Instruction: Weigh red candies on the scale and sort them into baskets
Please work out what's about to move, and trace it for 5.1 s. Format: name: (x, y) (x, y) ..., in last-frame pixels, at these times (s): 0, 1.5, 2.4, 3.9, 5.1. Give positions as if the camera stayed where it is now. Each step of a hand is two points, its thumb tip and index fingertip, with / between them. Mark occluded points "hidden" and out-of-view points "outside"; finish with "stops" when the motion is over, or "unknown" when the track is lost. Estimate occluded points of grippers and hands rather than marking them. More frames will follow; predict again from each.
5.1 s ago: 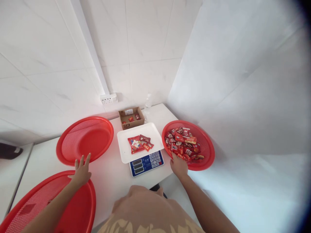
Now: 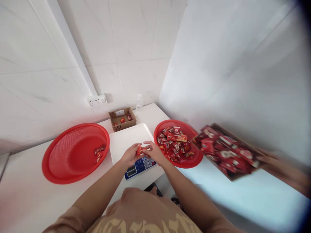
handful of orange-red candies: (141, 151) (125, 157) (129, 160) (130, 157) (124, 156)
large red and white candy packet: hidden hidden (154, 140) (137, 136) (137, 136)
left hand: (141, 144)/(142, 144) (128, 150)/(126, 151) (132, 151)/(131, 151) (132, 149)/(135, 147) (125, 150)/(125, 149)
right hand: (143, 150)/(143, 144) (173, 153)/(171, 149) (158, 135)/(160, 133) (141, 147)/(142, 146) (173, 144)/(174, 138)

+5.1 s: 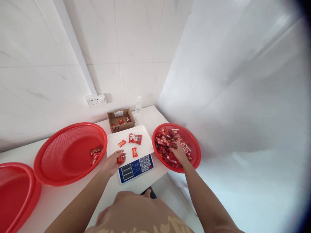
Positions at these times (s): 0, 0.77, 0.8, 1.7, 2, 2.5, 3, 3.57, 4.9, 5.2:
handful of orange-red candies: (121, 159) (123, 150) (123, 152) (125, 147) (89, 142) (77, 156) (67, 169) stops
large red and white candy packet: (135, 138) (135, 138) (135, 138) (135, 138) (135, 138) (135, 138) (135, 138) (130, 134) (66, 156) (66, 156)
left hand: (122, 153)/(123, 151) (126, 151)/(123, 143) (126, 150)/(122, 142) (130, 148)/(130, 147) (94, 141)/(93, 139) (79, 163)/(82, 155) (102, 140)/(100, 132) (126, 141)/(128, 133) (134, 161)/(135, 156) (135, 163)/(136, 158)
right hand: (171, 148)/(172, 142) (151, 153)/(148, 149) (153, 153)/(150, 150) (157, 155)/(157, 152) (157, 155)/(157, 152) (157, 156)/(158, 152) (157, 155)/(158, 152) (157, 155)/(158, 152) (161, 151)/(163, 147) (159, 152)/(161, 147)

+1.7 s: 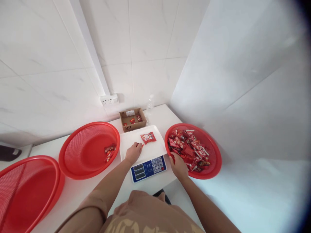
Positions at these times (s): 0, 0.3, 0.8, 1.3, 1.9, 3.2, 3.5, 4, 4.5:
handful of orange-red candies: (138, 146) (104, 141) (94, 153) (85, 164) stops
large red and white candy packet: (148, 137) (148, 137) (148, 137) (148, 137) (142, 134) (84, 152) stops
red and yellow candy packet: hidden hidden hidden hidden hidden hidden hidden (174, 154) (155, 160)
left hand: (143, 148)/(142, 147) (109, 139)/(108, 138) (95, 159)/(98, 152) (115, 138)/(114, 131) (138, 141)/(140, 133) (147, 162)/(147, 156) (148, 164)/(148, 159) (157, 157)/(156, 152) (138, 150)/(136, 149)
right hand: (171, 157)/(170, 153) (171, 157)/(171, 154) (171, 157)/(171, 154) (171, 157)/(171, 154) (171, 157)/(171, 153) (175, 153)/(177, 149) (173, 154)/(174, 148) (170, 144)/(172, 139) (149, 149)/(150, 144)

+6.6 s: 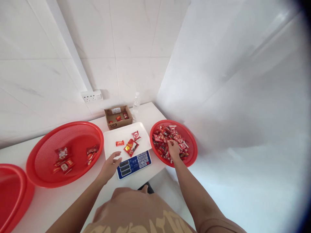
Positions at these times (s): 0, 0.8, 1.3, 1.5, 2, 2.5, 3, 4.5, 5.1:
red plastic mesh basket: (11, 197) (11, 197) (11, 197) (11, 197) outside outside (36, 153) (70, 154) (70, 154)
small red and gold candy packet: (169, 141) (124, 138) stops
left hand: (123, 158)/(121, 153) (125, 141)/(122, 134) (107, 151)/(102, 141) (82, 155)/(75, 147) (27, 183)/outside unknown
right hand: (169, 140)/(167, 140) (145, 145)/(144, 142) (130, 147)/(131, 138) (139, 146)/(140, 139) (152, 148)/(153, 143) (151, 149)/(152, 144) (150, 148)/(151, 143) (160, 151)/(161, 148) (159, 150)/(161, 148)

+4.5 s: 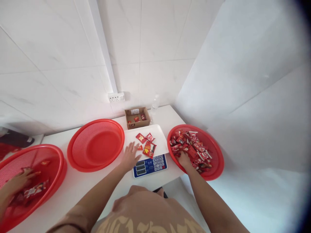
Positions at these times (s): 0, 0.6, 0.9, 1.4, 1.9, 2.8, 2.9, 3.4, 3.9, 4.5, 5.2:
red plastic mesh basket: (96, 145) (96, 145) (96, 145) (96, 145) (96, 145) (96, 145) (96, 145) (93, 143) (91, 142) (88, 141) (88, 141)
red and yellow candy packet: (149, 150) (153, 150) (131, 140) (108, 135) stops
small red and white candy packet: (150, 137) (150, 137) (150, 137) (150, 137) (152, 137) (103, 143) stops
small red and gold candy packet: (141, 138) (141, 138) (141, 138) (141, 138) (145, 138) (100, 148) stops
red patterned candy packet: hidden hidden hidden hidden hidden hidden hidden hidden hidden (178, 151) (145, 149)
left hand: (140, 155)/(138, 144) (150, 157)/(154, 154) (127, 146)/(132, 144) (137, 142)/(132, 134) (150, 144)/(154, 141) (121, 150)/(120, 145) (125, 154)/(124, 148) (110, 158)/(112, 151) unknown
right hand: (177, 156)/(178, 153) (176, 156)/(178, 154) (176, 155)/(177, 154) (176, 156)/(177, 154) (177, 156)/(178, 154) (178, 156)/(179, 153) (180, 156)/(179, 155) (180, 161)/(179, 160) (189, 153)/(186, 152) (180, 154)/(182, 150) (177, 149)/(177, 143)

